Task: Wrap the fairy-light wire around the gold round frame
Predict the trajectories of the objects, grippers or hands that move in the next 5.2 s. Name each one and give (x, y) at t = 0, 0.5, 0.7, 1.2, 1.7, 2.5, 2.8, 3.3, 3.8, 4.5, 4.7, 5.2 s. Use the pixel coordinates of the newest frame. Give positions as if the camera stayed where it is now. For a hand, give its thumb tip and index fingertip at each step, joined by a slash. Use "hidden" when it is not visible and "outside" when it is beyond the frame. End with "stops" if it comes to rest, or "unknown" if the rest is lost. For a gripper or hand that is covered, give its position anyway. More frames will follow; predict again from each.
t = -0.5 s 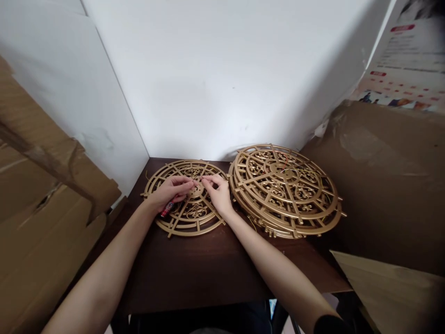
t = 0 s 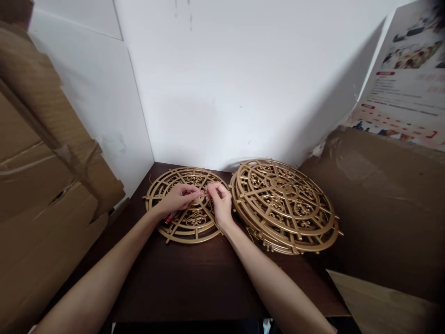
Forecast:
left hand: (203, 195)/(202, 199) (202, 194)/(201, 200) (203, 197)/(204, 200) (199, 189)/(199, 190) stops
right hand: (209, 186)/(207, 193) (209, 190)/(202, 192) (204, 191)/(202, 185) (200, 191)/(201, 190) (196, 194)/(201, 191) (199, 193)/(199, 195) (198, 194)/(200, 195) (200, 192)/(200, 192) (198, 193)/(200, 196) (203, 189)/(206, 191) (205, 187)/(207, 190) (199, 192)/(202, 193)

